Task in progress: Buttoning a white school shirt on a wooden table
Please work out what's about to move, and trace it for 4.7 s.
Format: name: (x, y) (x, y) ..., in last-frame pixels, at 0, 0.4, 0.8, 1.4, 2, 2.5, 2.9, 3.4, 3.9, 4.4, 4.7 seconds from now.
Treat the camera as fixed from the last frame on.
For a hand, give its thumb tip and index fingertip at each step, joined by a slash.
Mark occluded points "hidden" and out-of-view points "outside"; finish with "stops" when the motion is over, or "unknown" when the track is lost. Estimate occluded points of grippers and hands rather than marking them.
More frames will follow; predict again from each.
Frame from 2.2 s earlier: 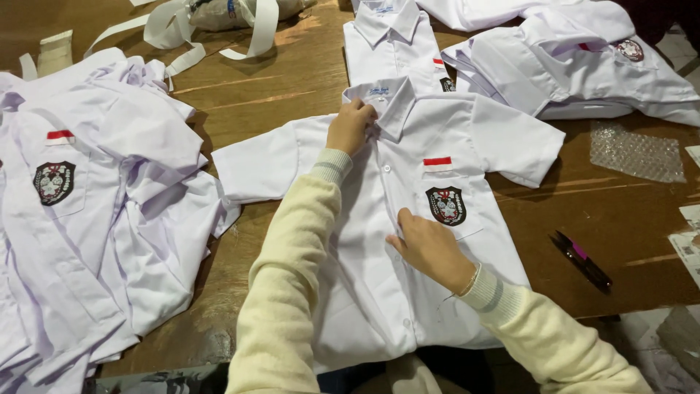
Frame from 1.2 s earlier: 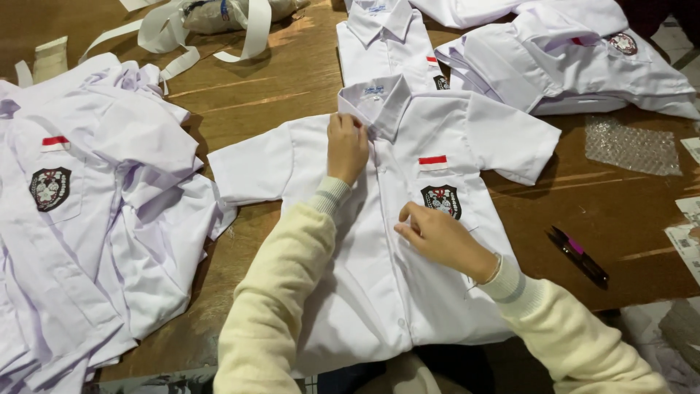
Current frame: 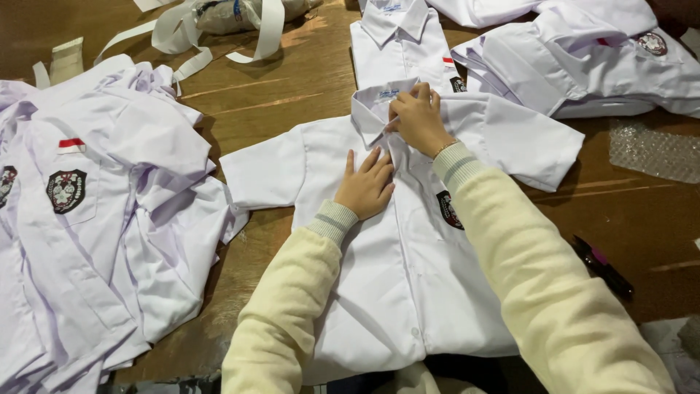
left hand: (394, 186)/(392, 169) (388, 188)/(397, 171) (390, 192)/(404, 180) (397, 113)/(391, 111) (407, 98)/(398, 98) (377, 129)/(385, 121) (377, 129)/(379, 125) (386, 188)/(380, 178) (416, 296)/(411, 257) (330, 186)/(338, 173) (291, 137)/(284, 126)
right hand: (382, 128)/(395, 120) (386, 126)/(397, 118) (390, 129)/(393, 115) (416, 359)/(448, 341) (411, 355)/(422, 355) (406, 350)/(436, 340) (424, 347)/(438, 352) (414, 346)/(447, 350) (447, 360)/(436, 338) (486, 226)/(490, 199) (478, 118)/(489, 96)

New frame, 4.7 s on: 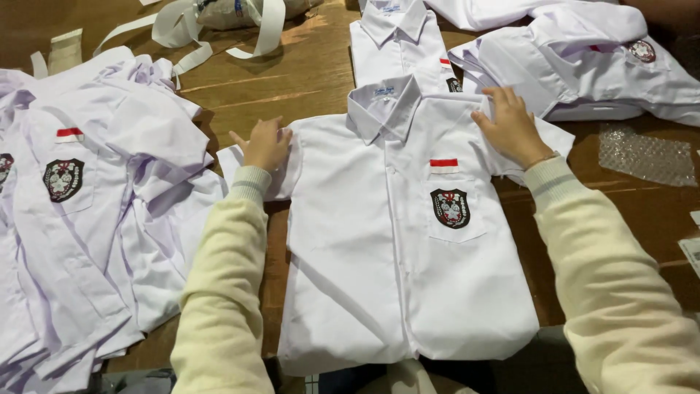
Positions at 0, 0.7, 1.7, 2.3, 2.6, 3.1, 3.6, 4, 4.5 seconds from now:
white short-sleeved school shirt: (396, 223) (391, 187) (386, 197) stops
left hand: (289, 130)/(283, 118) (266, 56)/(256, 59) (389, 367)/(394, 318) (394, 356)/(402, 323) (401, 375)/(405, 342) (382, 190)/(386, 185) (392, 185)/(389, 150) (393, 182)/(389, 147) (404, 175)/(398, 142)
right hand: (473, 113)/(484, 93) (488, 33)/(500, 28) (434, 357)/(424, 319) (492, 313)/(479, 313) (444, 366)/(430, 352) (426, 342)/(399, 337) (421, 361)/(401, 344) (430, 360)/(419, 330) (470, 313)/(484, 270)

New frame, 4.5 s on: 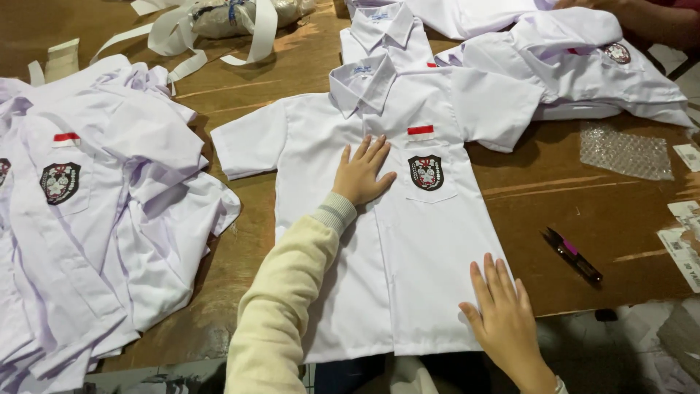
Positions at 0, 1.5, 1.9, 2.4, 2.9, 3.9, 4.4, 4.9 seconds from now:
left hand: (395, 174)/(388, 143) (396, 174)/(388, 144) (342, 135)/(346, 120) (349, 137)/(360, 138) (369, 182)/(367, 177) (377, 182)/(373, 179) stops
right hand: (460, 306)/(473, 264) (402, 201)/(408, 170) (405, 173)/(408, 161) (368, 180)/(382, 175) (379, 181)/(386, 178) (380, 175)/(381, 174) stops

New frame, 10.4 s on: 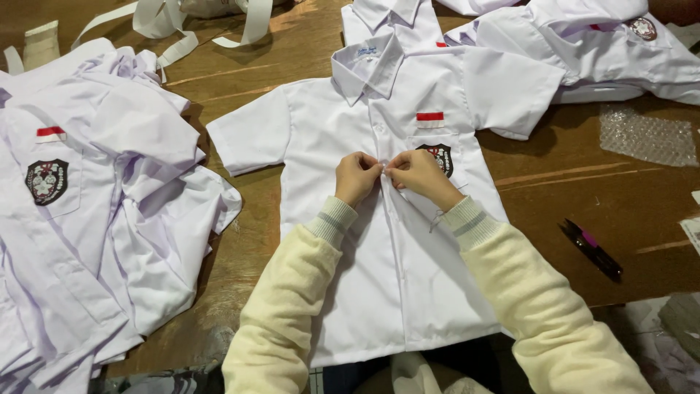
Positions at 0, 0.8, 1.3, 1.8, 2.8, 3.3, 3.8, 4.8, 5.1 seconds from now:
left hand: (380, 167)/(376, 165) (379, 169)/(376, 165) (381, 169)/(375, 165) (382, 170)/(366, 158) (380, 169)/(367, 159) (377, 171)/(367, 161) (379, 172)/(368, 163) (373, 152)/(371, 128) (371, 151)/(371, 127)
right hand: (388, 176)/(388, 171) (386, 172)/(387, 167) (387, 176)/(387, 168) (387, 176)/(386, 169) (386, 179)/(386, 170) (386, 179)/(385, 171) (388, 168)/(387, 167) (425, 328)/(404, 297) (432, 343)/(407, 314)

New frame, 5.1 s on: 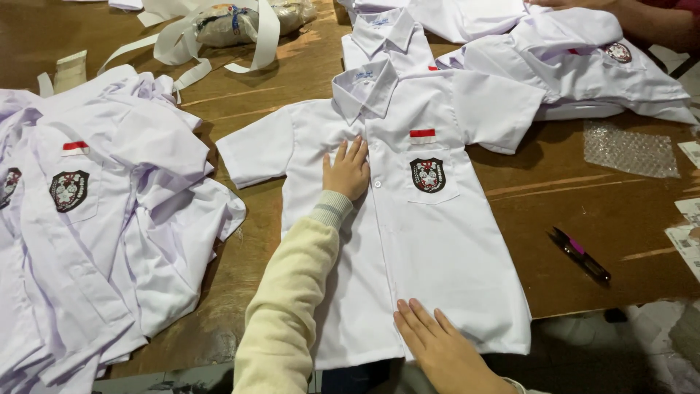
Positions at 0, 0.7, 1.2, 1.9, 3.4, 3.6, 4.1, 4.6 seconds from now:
left hand: (366, 164)/(366, 142) (351, 119)/(354, 114) (367, 101)/(364, 98) (374, 118)/(369, 101) (390, 204)/(385, 160) (364, 171)/(365, 150) (292, 198)/(279, 205) (285, 201)/(264, 195)
right hand: (422, 345)/(397, 317) (407, 353)/(402, 337) (403, 336)/(409, 351) (387, 350)/(401, 345) (411, 302)/(410, 262) (417, 306)/(416, 259) (492, 253)/(507, 258) (497, 250)/(511, 256)

